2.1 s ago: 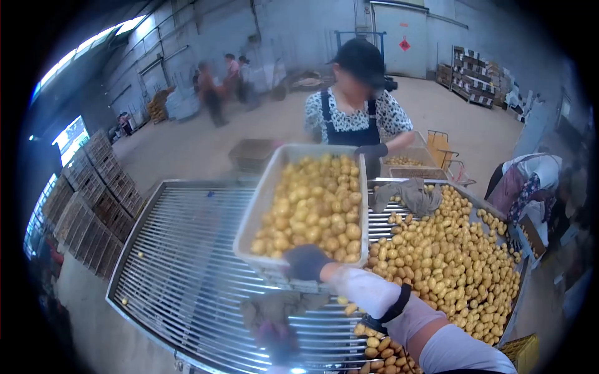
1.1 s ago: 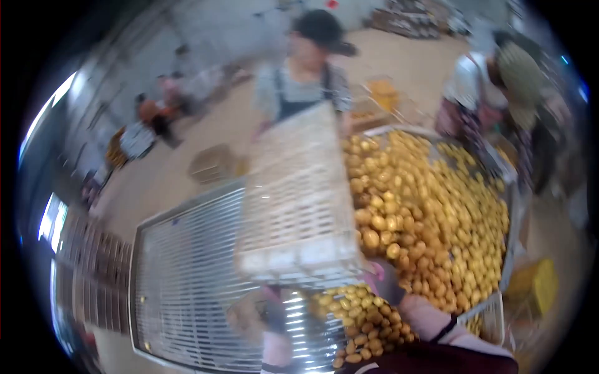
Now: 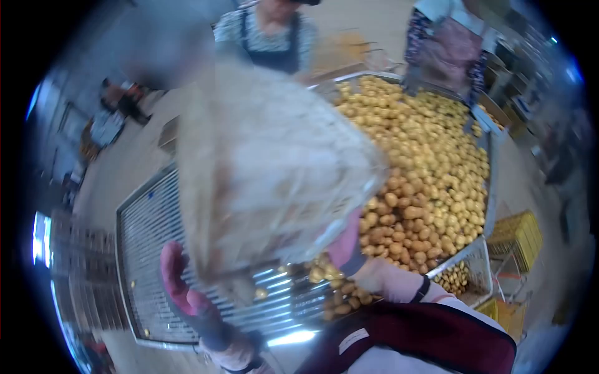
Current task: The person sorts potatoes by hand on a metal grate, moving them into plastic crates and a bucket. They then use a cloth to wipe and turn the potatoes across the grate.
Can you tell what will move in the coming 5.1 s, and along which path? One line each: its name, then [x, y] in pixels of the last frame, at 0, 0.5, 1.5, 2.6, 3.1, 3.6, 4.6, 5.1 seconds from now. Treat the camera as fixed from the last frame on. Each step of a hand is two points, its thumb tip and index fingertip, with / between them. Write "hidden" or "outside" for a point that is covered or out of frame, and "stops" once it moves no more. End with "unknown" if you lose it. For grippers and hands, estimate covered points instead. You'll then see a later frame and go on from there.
white plastic crate: [276, 168] [246, 155] hidden hidden hidden hidden hidden hidden
grey-brown cloth: [239, 288] [234, 279] [204, 303] outside outside outside outside outside
left hand: [192, 288]/[164, 253] [220, 292]/[211, 291] [154, 334]/[153, 323] outside/[210, 371] outside outside outside outside
right hand: [353, 213]/[329, 217] [326, 194]/[296, 202] [247, 295]/[238, 276] unknown

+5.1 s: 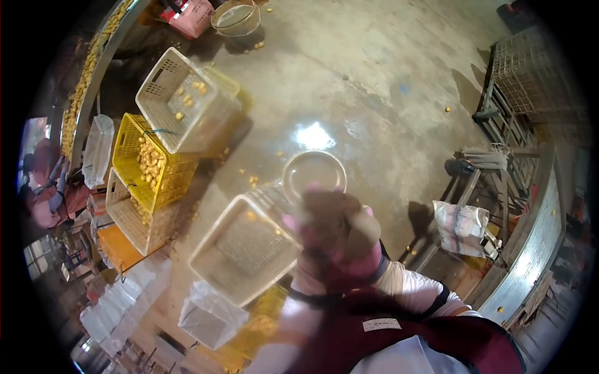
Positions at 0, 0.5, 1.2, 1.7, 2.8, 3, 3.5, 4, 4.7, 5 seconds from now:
grey-brown cloth: [335, 223] [334, 243] [310, 200] [301, 209] [287, 247] [293, 231] [297, 197] [299, 222] [436, 278] [442, 337]
left hand: [324, 214]/[334, 189] [329, 219]/[329, 207] [307, 181]/[303, 179] [273, 181]/[304, 164] [331, 233]/[328, 223] [322, 214]/[321, 209] [311, 172]/[299, 164] [310, 174]/[297, 163] [461, 290]/[461, 281] [461, 357]/[465, 347]
right hand: [333, 222]/[323, 201] [349, 248]/[325, 236] [302, 211]/[311, 183] [322, 209]/[293, 206] [300, 274]/[300, 271] [291, 240]/[291, 228] [295, 207]/[302, 198] [306, 206]/[312, 189] [447, 330]/[469, 310] outside/[456, 370]

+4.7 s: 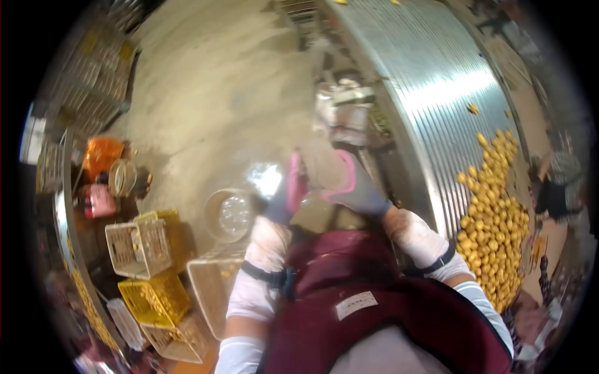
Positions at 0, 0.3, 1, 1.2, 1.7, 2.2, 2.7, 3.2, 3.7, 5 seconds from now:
grey-brown cloth: [321, 173] [437, 200] [473, 246] [491, 237] [488, 245] [477, 232] [477, 232] [477, 232] [492, 226] [494, 245]
left hand: [292, 156]/[306, 150] [461, 191]/[457, 177] [527, 241]/[525, 244] [542, 209]/[539, 211] [533, 240]/[533, 230] [448, 205]/[444, 198] [450, 214]/[449, 206] [473, 219]/[478, 206] [513, 191]/[510, 183] [537, 167]/[532, 152]
right hand: [325, 196]/[335, 154] [465, 234]/[484, 208] [497, 295]/[495, 291] [505, 319]/[505, 315] [489, 292]/[493, 289] [433, 323]/[426, 328] [427, 305]/[420, 310] [447, 317]/[438, 324] [500, 267]/[505, 266] [495, 289]/[496, 287]

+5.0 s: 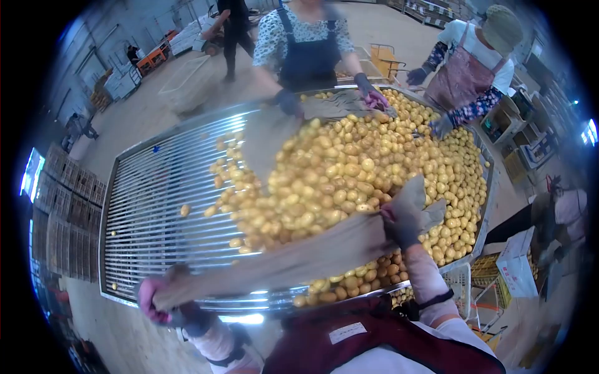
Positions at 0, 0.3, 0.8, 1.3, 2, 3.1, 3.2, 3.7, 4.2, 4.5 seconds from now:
grey-brown cloth: [299, 257] [314, 265] [317, 220] [308, 211] [306, 199] [293, 207] [287, 207] [278, 199] [285, 217] [281, 212]
pile of yellow potatoes: [356, 182] [356, 182] [344, 164] [327, 177] [335, 176] [345, 180] [344, 178] [336, 178] [337, 192] [338, 194]
left hand: [160, 273]/[151, 272] [125, 263]/[110, 245] [297, 191]/[287, 173] [299, 195]/[289, 178] [286, 204]/[285, 185] [284, 183]/[274, 169] [287, 196]/[275, 180] [276, 193]/[256, 184] [264, 252]/[252, 234] [281, 237]/[262, 220]
right hand: [387, 214]/[387, 207] [484, 177]/[483, 176] [362, 173]/[368, 157] [367, 205]/[372, 196] [326, 190]/[326, 178] [285, 177]/[289, 170] [288, 191]/[291, 183] [278, 186]/[281, 172] [324, 221]/[322, 206] [339, 189]/[337, 181]

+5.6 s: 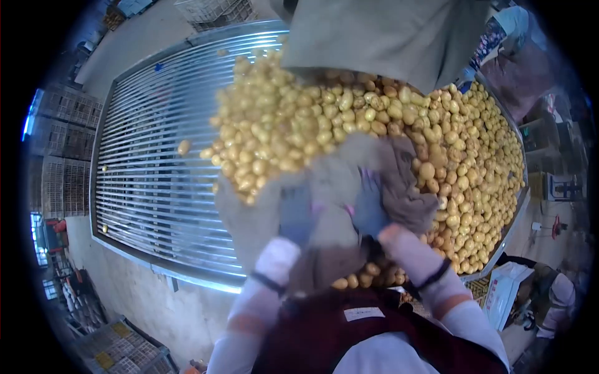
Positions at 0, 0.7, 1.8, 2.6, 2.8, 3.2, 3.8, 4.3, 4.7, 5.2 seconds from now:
grey-brown cloth: [328, 206] [309, 175] [303, 187] [341, 246] [340, 229] [325, 186] [329, 191] [340, 232] [360, 237] [498, 279]
pile of yellow potatoes: [370, 154] [365, 152] [366, 142] [384, 150] [382, 139] [377, 143] [380, 143] [394, 158] [418, 157] [488, 182]
left hand: [319, 206]/[306, 184] [294, 188]/[287, 166] [288, 237]/[284, 217] [281, 279]/[280, 265] [337, 260]/[335, 240] [306, 188]/[304, 169] [315, 204]/[314, 183] [294, 231]/[288, 211] [293, 239]/[285, 229] [393, 198]/[392, 199]
right hand: [344, 205]/[358, 175] [307, 174]/[305, 149] [346, 215]/[346, 198] [421, 275]/[426, 261] [379, 261]/[383, 234] [335, 201]/[338, 169] [333, 205]/[332, 181] [382, 199]/[381, 196] [434, 222]/[436, 216] [559, 279]/[560, 270]

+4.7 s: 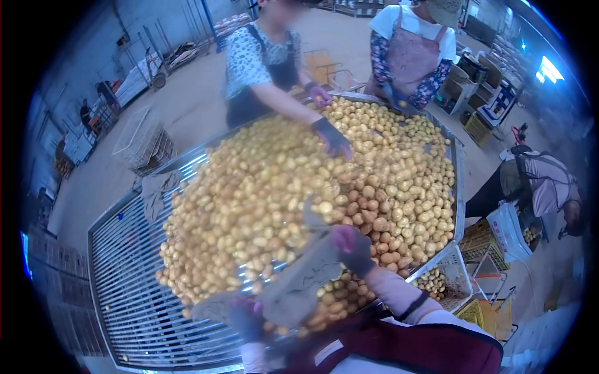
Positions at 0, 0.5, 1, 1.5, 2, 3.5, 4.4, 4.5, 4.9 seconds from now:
grey-brown cloth: [295, 280] [377, 240] [361, 208] [351, 197] [352, 198] [314, 210] [353, 207] [352, 199] [350, 199]
pile of yellow potatoes: [314, 201] [340, 183] [332, 169] [319, 173] [325, 173] [325, 182] [319, 183] [315, 179] [311, 187]
left hand: [259, 307]/[250, 302] [254, 239]/[251, 240] [325, 203]/[315, 190] [334, 181]/[324, 165] [333, 220]/[328, 211] [307, 209]/[303, 204] [325, 201]/[320, 188] [330, 189]/[326, 176] [337, 180]/[332, 167]
right hand: [334, 238]/[333, 233] [490, 176]/[487, 168] [386, 174]/[391, 161] [373, 151]/[378, 143] [339, 170]/[336, 161] [271, 162]/[269, 156] [372, 171]/[374, 169] [370, 158]/[372, 153] [365, 159]/[367, 158]

